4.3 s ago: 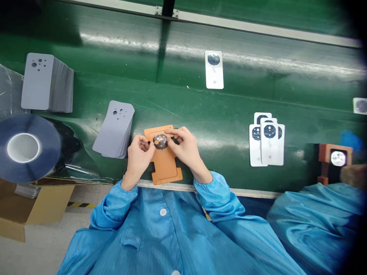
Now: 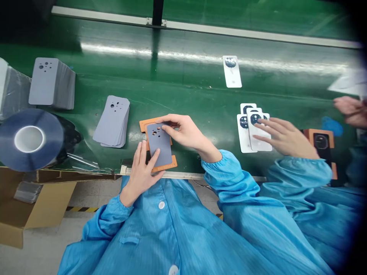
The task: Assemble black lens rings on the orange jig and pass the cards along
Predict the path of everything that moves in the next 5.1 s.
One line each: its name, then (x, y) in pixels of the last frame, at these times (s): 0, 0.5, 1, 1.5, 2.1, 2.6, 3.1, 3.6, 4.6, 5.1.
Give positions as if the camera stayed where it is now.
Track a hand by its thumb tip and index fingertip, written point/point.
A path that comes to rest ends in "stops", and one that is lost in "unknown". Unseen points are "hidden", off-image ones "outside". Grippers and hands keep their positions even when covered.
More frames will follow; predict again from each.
black lens ring: hidden hidden hidden hidden (135, 132) (132, 119) (127, 96) (116, 46) stops
grey and white phone back card: (159, 144) (158, 145) (158, 145) (158, 144) (140, 146) (138, 132) (135, 109) (130, 65) stops
roll of blue carrier film: (29, 139) (29, 139) (29, 139) (29, 139) (29, 139) (29, 139) (29, 139) (29, 139) (49, 146) (49, 145)
left hand: (163, 169)/(161, 149) (161, 169)/(161, 152) (161, 168)/(160, 153) (153, 160)/(153, 153) (137, 148)/(138, 146) (100, 156)/(107, 155) (93, 162)/(90, 160) (94, 177)/(101, 175) (98, 161)/(99, 154) (66, 165)/(74, 161)
right hand: (163, 127)/(155, 123) (159, 131)/(152, 123) (157, 143)/(148, 133) (164, 139)/(163, 135) (152, 154)/(148, 141) unknown

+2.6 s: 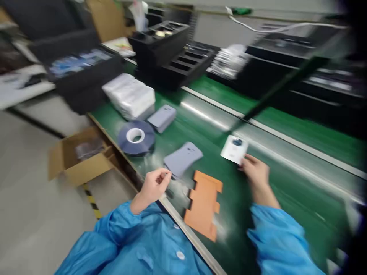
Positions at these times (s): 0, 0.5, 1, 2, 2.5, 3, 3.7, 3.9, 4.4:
black lens ring: (208, 171) (225, 162) (251, 147) stops
grey and white phone back card: (209, 181) (226, 170) (249, 155) stops
black lens ring: hidden hidden hidden hidden (148, 164) (193, 199) (213, 194) (212, 195) (210, 199)
roll of blue carrier film: (135, 136) (135, 136) (135, 136) (140, 143) stops
left hand: (169, 175)/(169, 177) (153, 172)/(150, 168) (149, 183)/(152, 185) (159, 175)/(161, 170) (144, 162)/(145, 162) (192, 194)/(189, 192) (198, 219)/(198, 190) (197, 228)/(199, 199) (199, 194)/(196, 183)

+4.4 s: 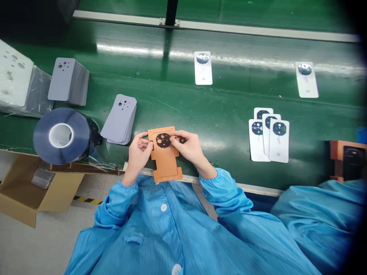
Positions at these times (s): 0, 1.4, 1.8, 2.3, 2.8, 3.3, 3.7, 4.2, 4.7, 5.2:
left hand: (153, 143)/(148, 134) (156, 143)/(148, 134) (156, 143)/(148, 134) (156, 143)/(148, 134) (139, 143)/(136, 137) (148, 144)/(142, 148) (156, 142)/(147, 147) (156, 143)/(148, 147) (129, 139)/(124, 142) (111, 127)/(103, 126)
right hand: (171, 139)/(166, 135) (171, 139)/(166, 135) (170, 139)/(168, 134) (172, 139)/(170, 133) (173, 139)/(170, 133) (172, 139)/(170, 139) (175, 138)/(173, 137) stops

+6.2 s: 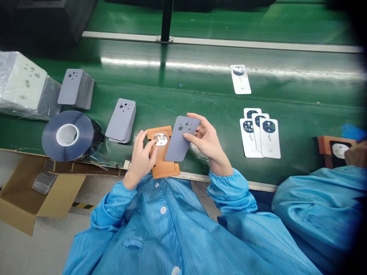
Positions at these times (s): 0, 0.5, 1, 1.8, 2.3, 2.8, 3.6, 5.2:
black lens ring: (161, 139) (160, 139) (161, 139) hidden hidden hidden hidden (66, 30)
grey and white phone back card: (182, 138) (190, 140) (187, 137) (162, 152) (160, 152) (160, 150) (159, 148) (109, 59)
left hand: (154, 148)/(156, 143) (157, 130)/(157, 131) (154, 127)/(156, 129) (159, 176)/(166, 167) (162, 176)/(171, 167) (165, 175)/(171, 168) (164, 176)/(172, 167) (78, 162)/(80, 159)
right hand: (182, 136)/(185, 116) (191, 137)/(194, 121) (186, 135)/(190, 115) (164, 146)/(161, 134) (164, 146)/(161, 133) (165, 145)/(161, 131) (166, 151)/(157, 142) (178, 83)/(180, 79)

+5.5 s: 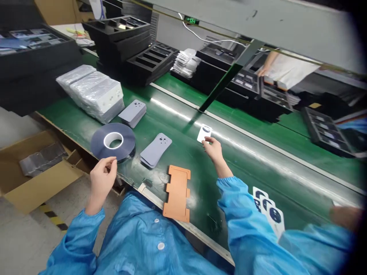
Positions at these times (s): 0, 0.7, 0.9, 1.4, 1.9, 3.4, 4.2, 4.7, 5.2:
black lens ring: hidden hidden hidden hidden (124, 156) (185, 175) (182, 176) stops
roll of blue carrier film: (113, 141) (113, 141) (116, 144) (109, 136) (109, 136) (109, 132) stops
left hand: (115, 161)/(116, 159) (129, 174)/(131, 176) (128, 172)/(129, 169) (133, 166)/(134, 162) (120, 157)/(121, 157) (177, 172)/(173, 172) (176, 176)/(169, 172) stops

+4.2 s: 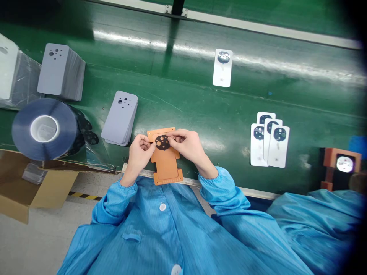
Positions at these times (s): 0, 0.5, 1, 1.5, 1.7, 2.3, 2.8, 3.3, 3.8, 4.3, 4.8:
grey and white phone back card: (119, 117) (119, 117) (119, 117) (119, 117) (119, 117) (119, 117) (119, 117) (109, 116) (149, 146) (153, 143) (163, 155)
left hand: (156, 144)/(148, 143) (156, 145)/(148, 144) (156, 145)/(148, 146) (156, 145)/(149, 147) (156, 145)/(149, 147) (155, 145)/(148, 146) (120, 140)/(112, 135) (100, 133)/(93, 128) (142, 159)/(136, 149) (149, 160)/(143, 153) (168, 182)/(166, 168)
right hand: (170, 139)/(165, 137) (170, 138)/(168, 135) (170, 138)/(171, 136) (172, 141)/(173, 139) (172, 142)/(173, 139) (167, 136)/(174, 137) (163, 135)/(176, 135) (163, 135)/(174, 135) (168, 135)/(173, 137) (170, 123)/(168, 124) (177, 146)/(167, 130)

